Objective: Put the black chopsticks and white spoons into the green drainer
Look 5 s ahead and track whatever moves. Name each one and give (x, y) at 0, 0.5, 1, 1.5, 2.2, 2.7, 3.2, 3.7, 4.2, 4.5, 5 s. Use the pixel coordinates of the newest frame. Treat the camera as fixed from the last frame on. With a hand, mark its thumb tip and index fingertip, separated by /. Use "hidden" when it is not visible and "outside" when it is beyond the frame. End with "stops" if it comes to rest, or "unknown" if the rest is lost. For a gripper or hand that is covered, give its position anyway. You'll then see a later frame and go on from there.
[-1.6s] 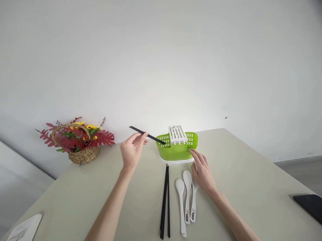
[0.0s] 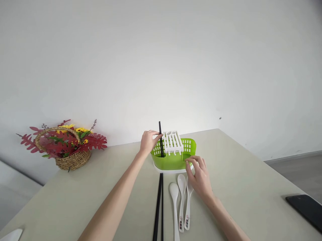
pair of black chopsticks: (158, 208) (158, 208) (158, 208) (158, 208) (158, 208) (155, 213) (153, 214) (152, 214) (138, 201) (127, 186) (127, 184)
left hand: (164, 133)/(162, 137) (142, 148)/(141, 149) (161, 187)/(155, 192) (159, 194)/(155, 197) (156, 194)/(154, 198) (159, 194)/(154, 198) (158, 191)/(154, 198) (155, 194)/(153, 195) (145, 185)/(144, 186) (135, 177)/(135, 179) (135, 175)/(134, 180)
right hand: (188, 164)/(185, 162) (188, 166)/(186, 163) (176, 179)/(173, 178) stops

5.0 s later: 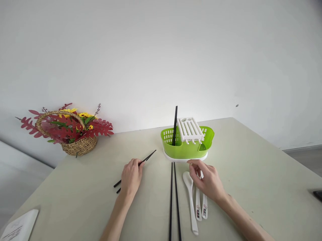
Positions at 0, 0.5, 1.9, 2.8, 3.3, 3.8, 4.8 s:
pair of black chopsticks: (136, 171) (125, 163) (160, 170) (166, 167) (167, 167) (168, 167) (161, 163)
left hand: (144, 162)/(142, 166) (126, 153)/(131, 160) (153, 161)/(158, 163) (157, 161)/(161, 165) (158, 162)/(161, 165) (159, 163)/(163, 168) (151, 159)/(153, 161)
right hand: (192, 167)/(188, 165) (192, 167)/(188, 166) (172, 182)/(175, 192) (178, 171)/(177, 176) (179, 171)/(178, 176) (179, 172)/(180, 177) (183, 167)/(183, 174)

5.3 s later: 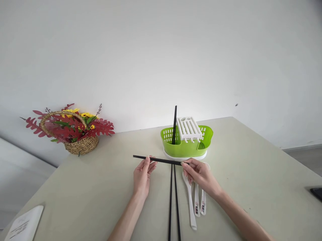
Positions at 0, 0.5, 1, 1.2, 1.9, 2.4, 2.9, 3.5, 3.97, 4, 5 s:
pair of black chopsticks: (161, 160) (152, 147) (160, 121) (166, 126) (169, 124) (172, 126) stops
pair of black chopsticks: (174, 202) (174, 202) (174, 202) (174, 202) (174, 202) (174, 202) (174, 202) (174, 189) (173, 190) (173, 190) (162, 190)
left hand: (150, 157)/(152, 158) (140, 142)/(142, 143) (159, 116)/(156, 120) (170, 120)/(165, 126) (175, 118)/(169, 124) (152, 127)/(147, 129) (165, 164)/(161, 172) (174, 178)/(166, 181) (174, 179)/(167, 180) (174, 179)/(167, 180) (166, 178)/(167, 177)
right hand: (183, 163)/(184, 170) (185, 163)/(181, 164) (184, 165)/(180, 166) (184, 164)/(179, 166) (182, 164)/(179, 165) (184, 162)/(181, 164) (187, 160)/(184, 161) stops

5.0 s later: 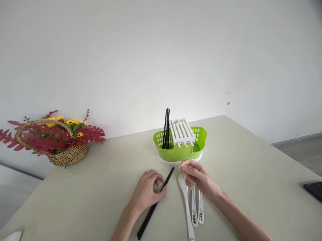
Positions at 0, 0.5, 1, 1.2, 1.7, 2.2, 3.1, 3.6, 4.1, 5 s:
pair of black chopsticks: (156, 202) (151, 192) (150, 179) (150, 179) (152, 177) (139, 172) (153, 180) (155, 173) (156, 171) (158, 170)
left hand: (162, 187)/(162, 185) (159, 182)/(158, 181) (157, 176)/(157, 177) (157, 175)/(156, 177) (157, 174)/(157, 175) (143, 167)/(147, 173) (147, 168)/(152, 179) (147, 167)/(158, 168) (152, 167)/(160, 166) (150, 167)/(156, 169)
right hand: (184, 167)/(181, 168) (184, 167)/(181, 168) (184, 167)/(181, 169) (184, 167)/(181, 168) (184, 167)/(181, 168) (184, 167)/(180, 169) (169, 203)/(167, 200) (175, 178)/(178, 189) (177, 176)/(173, 185) (176, 176)/(172, 182)

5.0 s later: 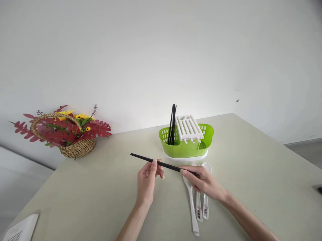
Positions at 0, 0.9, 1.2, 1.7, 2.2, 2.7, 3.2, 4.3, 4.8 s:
pair of black chopsticks: (163, 165) (165, 164) (163, 165) (136, 123) (164, 124) (168, 125) (166, 130) stops
white spoon: (206, 200) (206, 200) (206, 200) (206, 200) (206, 200) (206, 200) (206, 200) (206, 200) (203, 193)
left hand: (156, 161)/(161, 163) (157, 159)/(159, 162) (155, 159)/(156, 162) (139, 121)/(139, 125) (169, 122)/(163, 130) (171, 123)/(167, 127) (155, 121)/(155, 123) (147, 157)/(150, 165) (148, 159)/(152, 165)
right hand: (182, 171)/(176, 177) (181, 172)/(174, 174) (179, 173)/(173, 176) (180, 174)/(173, 176) (179, 175)/(174, 177) (180, 174)/(174, 177) (179, 175)/(175, 177) (209, 163)/(205, 159) (205, 167)/(202, 169)

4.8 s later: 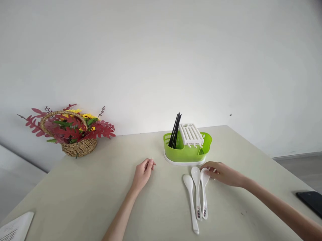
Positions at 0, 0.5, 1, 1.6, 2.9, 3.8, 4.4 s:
white spoon: (204, 192) (218, 202) (194, 131) (172, 137) (165, 136) (170, 137) (170, 137)
left hand: (153, 160)/(155, 167) (154, 161)/(155, 168) (154, 162)/(155, 170) (155, 163)/(155, 172) (155, 164)/(155, 173) (157, 165)/(158, 173) (158, 166)/(158, 174)
right hand: (205, 171)/(201, 173) (216, 171)/(214, 176) (208, 113)/(201, 112) (180, 130)/(175, 133) (161, 134)/(163, 130) unknown

